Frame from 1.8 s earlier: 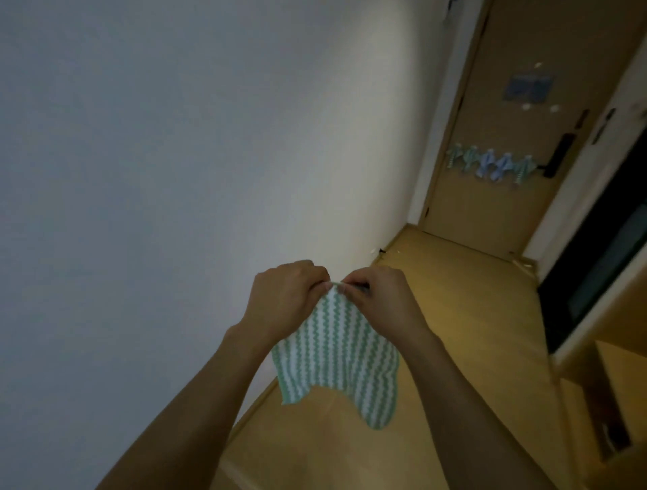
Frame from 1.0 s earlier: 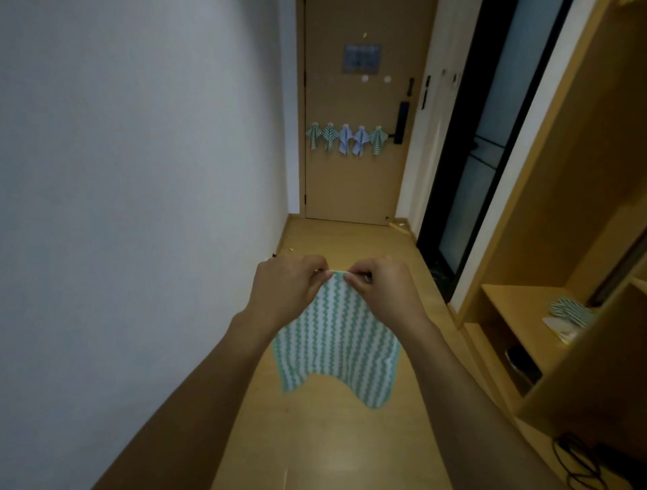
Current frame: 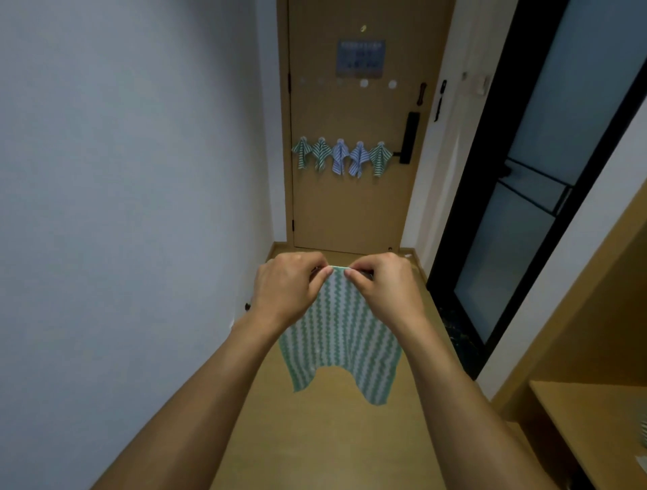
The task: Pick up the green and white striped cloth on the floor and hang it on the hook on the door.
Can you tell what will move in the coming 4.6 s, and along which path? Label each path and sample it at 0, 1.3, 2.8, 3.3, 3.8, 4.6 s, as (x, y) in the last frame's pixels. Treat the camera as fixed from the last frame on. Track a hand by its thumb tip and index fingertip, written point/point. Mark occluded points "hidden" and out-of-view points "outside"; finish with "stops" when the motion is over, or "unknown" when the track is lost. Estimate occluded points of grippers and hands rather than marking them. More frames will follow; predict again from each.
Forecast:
green and white striped cloth: (339, 328) (370, 154) (387, 109) (393, 95) (392, 96) (386, 93)
left hand: (330, 264)/(324, 272) (369, 139)/(365, 141) (387, 95)/(385, 97) (389, 80)/(387, 84) (387, 88)/(384, 92) (356, 105)/(353, 98)
right hand: (347, 268)/(347, 275) (372, 141)/(372, 145) (393, 97)/(393, 101) (399, 81)/(400, 86) (400, 91)/(400, 95) (362, 103)/(364, 99)

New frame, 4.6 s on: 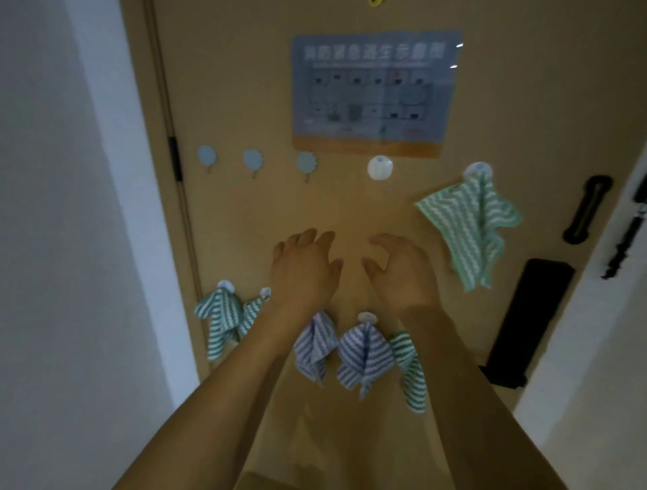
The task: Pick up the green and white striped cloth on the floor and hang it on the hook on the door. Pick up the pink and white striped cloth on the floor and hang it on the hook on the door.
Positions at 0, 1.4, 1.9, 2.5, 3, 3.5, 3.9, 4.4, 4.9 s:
right hand: (364, 255)/(371, 235) outside unknown

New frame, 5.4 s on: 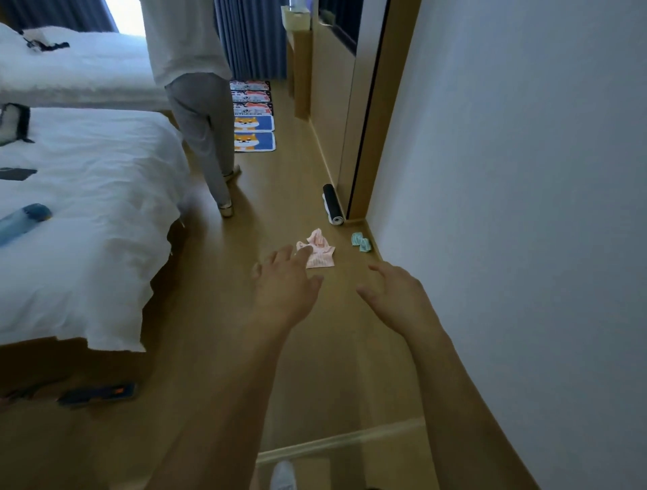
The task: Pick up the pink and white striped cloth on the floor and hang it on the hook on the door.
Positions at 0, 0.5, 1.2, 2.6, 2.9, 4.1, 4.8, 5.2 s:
pink and white striped cloth: (316, 253) (316, 253) (316, 253) (310, 249) (312, 244) (374, 115) (407, 118) (428, 163)
left hand: (319, 269)/(308, 241) (305, 205)/(299, 191) (308, 168)/(303, 164) (305, 247)/(301, 247) (306, 242)/(305, 245) (371, 89)/(371, 91) (421, 60)/(420, 65) (460, 85)/(460, 92)
right hand: (356, 281)/(370, 261) (336, 206)/(340, 202) (339, 164)/(343, 164) (317, 240)/(318, 240) (318, 237)/(317, 236) (384, 96)/(383, 94) (426, 71)/(426, 77) (451, 100)/(451, 107)

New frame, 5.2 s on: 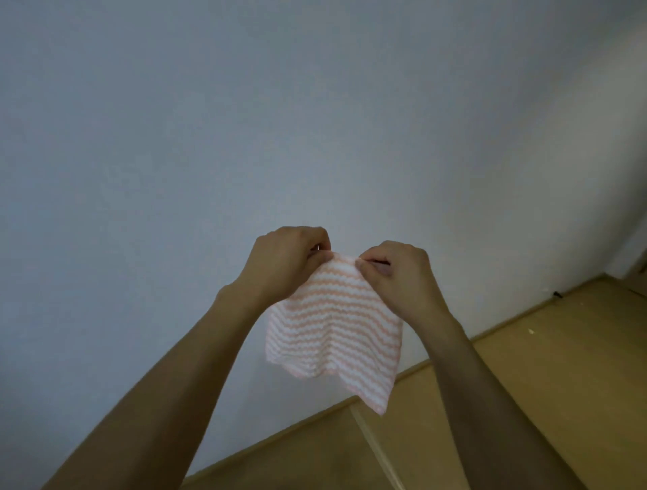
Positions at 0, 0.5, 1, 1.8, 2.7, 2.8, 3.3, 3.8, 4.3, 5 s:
pink and white striped cloth: (336, 323) (564, 334) outside outside outside outside outside outside outside outside
left hand: (329, 248)/(325, 253) (566, 267)/(559, 272) outside outside outside outside outside outside outside outside
right hand: (359, 262)/(355, 266) (598, 280)/(588, 282) outside outside outside outside outside outside outside outside

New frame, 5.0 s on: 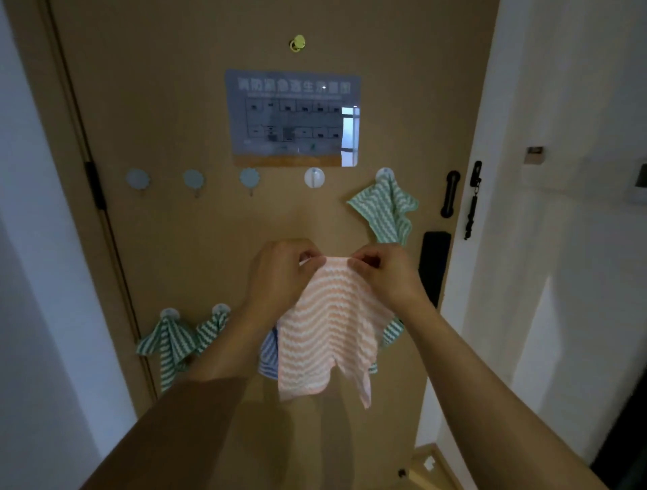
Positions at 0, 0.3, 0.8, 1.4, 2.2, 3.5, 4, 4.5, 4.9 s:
pink and white striped cloth: (330, 323) (327, 251) (319, 205) (320, 207) (316, 208) hidden hidden hidden hidden
left hand: (322, 259)/(320, 260) (314, 202)/(312, 203) (307, 163)/(303, 164) (305, 196)/(303, 199) (248, 265)/(231, 242) outside unknown
right hand: (351, 262)/(350, 267) (340, 205)/(340, 211) (340, 161)/(336, 164) (333, 196)/(333, 200) (266, 261)/(274, 232) outside unknown

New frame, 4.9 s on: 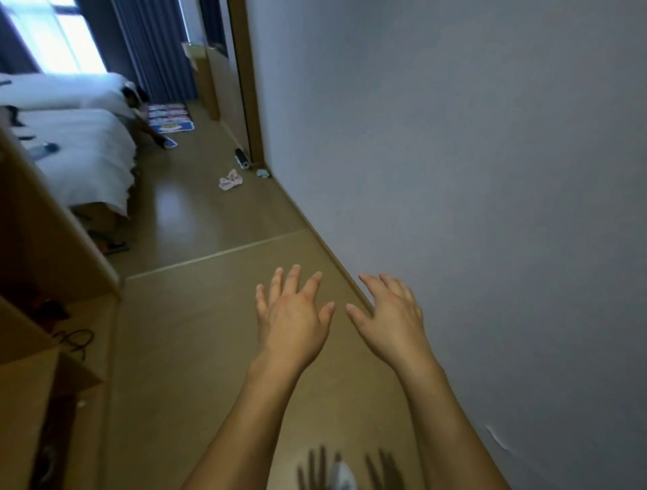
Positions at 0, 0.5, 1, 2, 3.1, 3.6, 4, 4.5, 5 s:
left hand: (332, 296)/(317, 265) (305, 225)/(287, 208) (256, 178)/(245, 167) (212, 124)/(205, 117) (200, 97)/(197, 93) (196, 96)/(193, 94) (199, 90)/(195, 89) (202, 98)/(199, 98) (203, 122)/(201, 124)
right hand: (348, 301)/(363, 267) (317, 225)/(321, 205) (266, 182)/(272, 168) (217, 128)/(222, 121) (205, 97)/(210, 93) (203, 95)/(206, 93) (208, 90)/(210, 89) (212, 97)/(213, 97) (210, 119)/(213, 120)

